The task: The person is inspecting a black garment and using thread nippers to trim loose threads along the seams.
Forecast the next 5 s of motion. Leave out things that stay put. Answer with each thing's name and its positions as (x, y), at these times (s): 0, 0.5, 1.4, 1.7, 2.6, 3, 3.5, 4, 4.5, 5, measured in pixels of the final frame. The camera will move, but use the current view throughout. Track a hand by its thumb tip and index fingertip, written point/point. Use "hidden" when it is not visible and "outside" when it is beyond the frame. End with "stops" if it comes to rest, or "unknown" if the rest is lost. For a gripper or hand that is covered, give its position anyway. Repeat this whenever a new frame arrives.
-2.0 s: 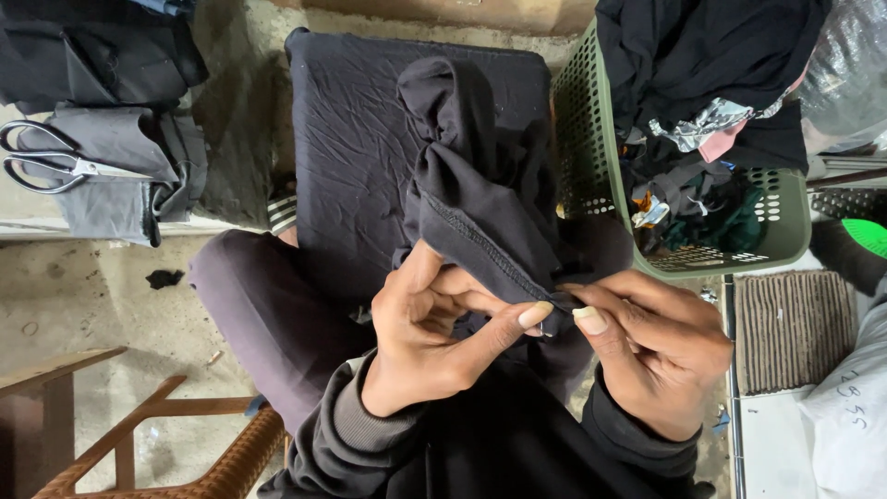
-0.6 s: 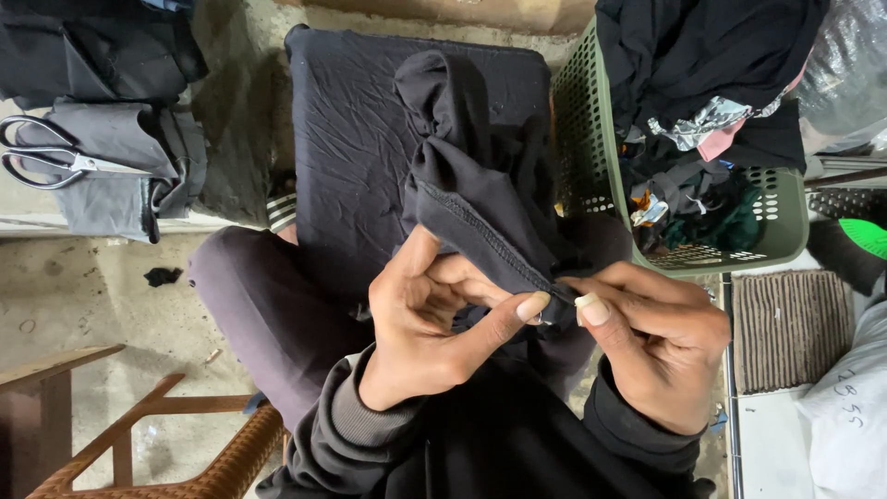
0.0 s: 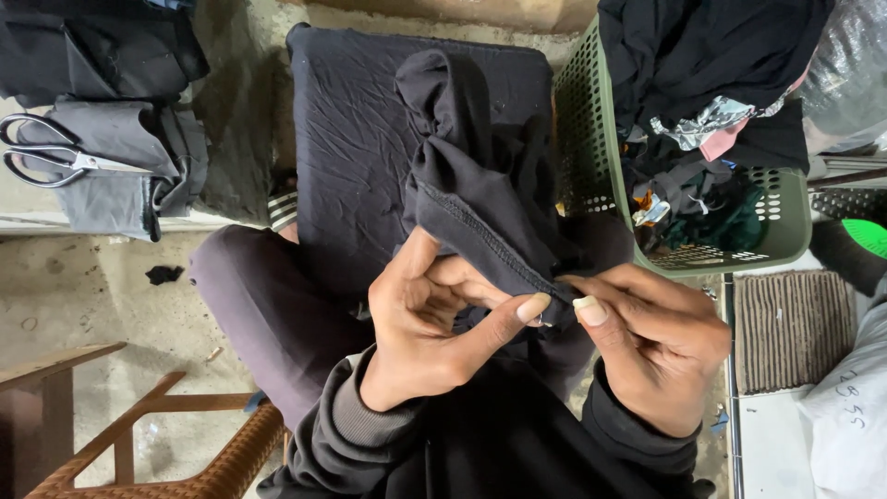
left hand: (540, 309)/(499, 226) (536, 310)/(494, 245) (537, 309)/(493, 250) (539, 308)/(494, 253) (538, 311)/(494, 252) (540, 311)/(499, 258) (539, 310)/(497, 252) (541, 310)/(498, 251) (540, 308)/(501, 264) (539, 302)/(498, 282)

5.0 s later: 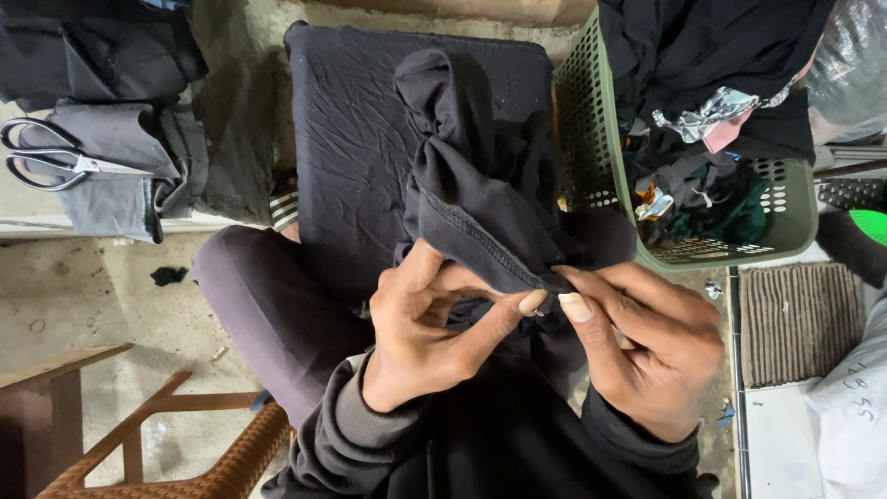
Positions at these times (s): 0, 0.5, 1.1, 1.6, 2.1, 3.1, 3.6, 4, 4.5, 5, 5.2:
black thread nippers: (564, 287) (563, 289) (567, 284) (609, 308) (624, 313) (583, 278) stops
left hand: (537, 300)/(495, 281) (539, 300)/(495, 277) (539, 302)/(496, 282) (524, 285)/(489, 223) (532, 264)/(483, 179) (543, 287)/(498, 205) (545, 291)/(499, 210) (546, 292)/(498, 221) stops
right hand: (573, 288)/(564, 267) (571, 289)/(564, 275) (576, 279)/(565, 272) (555, 292)/(569, 287) (576, 285)/(586, 285) (586, 283)/(582, 256) (587, 277)/(584, 260) (586, 278)/(581, 260) (588, 277)/(579, 264) (592, 277)/(590, 255) (584, 282)/(582, 255)

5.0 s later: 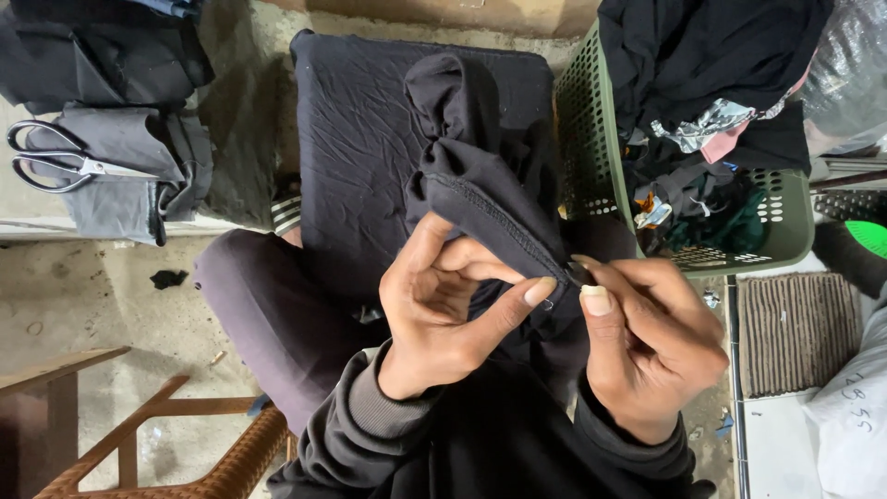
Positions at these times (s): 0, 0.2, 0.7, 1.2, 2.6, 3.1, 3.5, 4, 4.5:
left hand: (547, 295)/(499, 225) (550, 298)/(503, 225) (555, 301)/(510, 232) (555, 301)/(508, 235) (557, 298)/(512, 235) (561, 302)/(521, 232) (561, 301)/(522, 234) (560, 297)/(522, 234) (566, 296)/(527, 247)

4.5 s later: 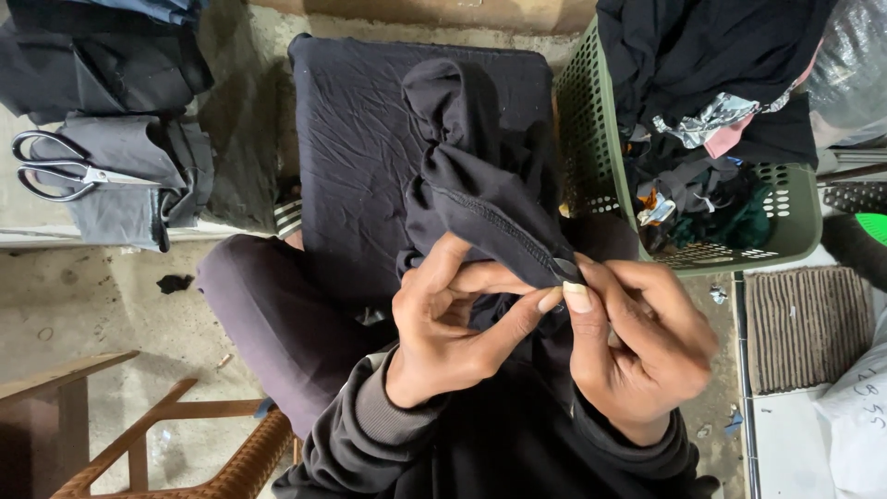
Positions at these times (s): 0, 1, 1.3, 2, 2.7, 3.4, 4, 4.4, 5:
left hand: (559, 300)/(519, 252) (562, 293)/(520, 238) (559, 293)/(520, 240) (558, 289)/(522, 242) (556, 290)/(527, 250) (560, 290)/(529, 251) (555, 288)/(532, 253) (558, 289)/(532, 258) (557, 285)/(538, 259)

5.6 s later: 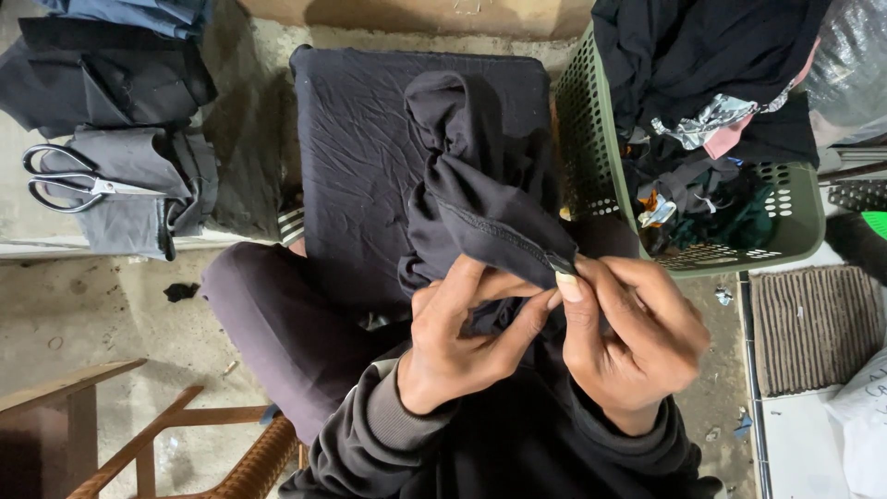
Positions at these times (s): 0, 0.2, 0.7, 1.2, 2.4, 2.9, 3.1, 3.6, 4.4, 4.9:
black thread nippers: (564, 266) (562, 264) (560, 265) (560, 263) (562, 267) (563, 269) (564, 268) (564, 270) (565, 269) (605, 264)
left hand: (555, 295)/(528, 260) (552, 294)/(529, 265) (553, 294)/(521, 246) (555, 298)/(530, 258) (554, 300)/(534, 269) (555, 303)/(535, 268) (553, 304)/(539, 271) (554, 305)/(536, 268) (553, 303)/(538, 269) (558, 317)/(529, 251)
right hand: (569, 271)/(572, 261) (568, 273)/(573, 255) (566, 274)/(571, 253) (567, 275)/(575, 255) (568, 279)/(574, 268) (569, 284)/(577, 266) (570, 281)/(578, 268) (570, 284)/(579, 267) (571, 279)/(576, 270) (614, 268)/(605, 252)

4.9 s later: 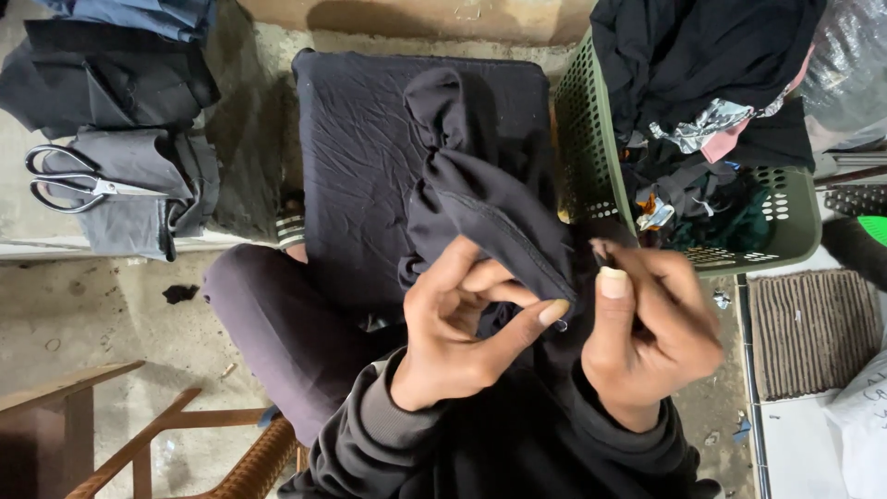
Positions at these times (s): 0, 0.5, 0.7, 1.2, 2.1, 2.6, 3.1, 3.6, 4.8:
black garment: (485, 204) (479, 207) (479, 208) (463, 202) (459, 222) (458, 217) (451, 216) (456, 216) (459, 215)
black thread nippers: (606, 261) (611, 278) (637, 270) (595, 304) (698, 323) (656, 340) (596, 305) (574, 297) (568, 290)
left hand: (560, 313)/(530, 248) (562, 327)/(529, 234) (560, 329)/(537, 259) (538, 303)/(492, 223) (490, 286)/(481, 267) (510, 296)/(473, 303) (520, 302)/(495, 285) (534, 303)/(509, 313) (531, 298)/(511, 306)
right hand: (614, 264)/(606, 249) (555, 281)/(578, 226) (595, 241)/(575, 259) (540, 303)/(563, 252) (635, 310)/(640, 307) (602, 334)/(604, 319) (602, 318)/(598, 282) (581, 302)/(579, 276) (575, 291)/(575, 273)

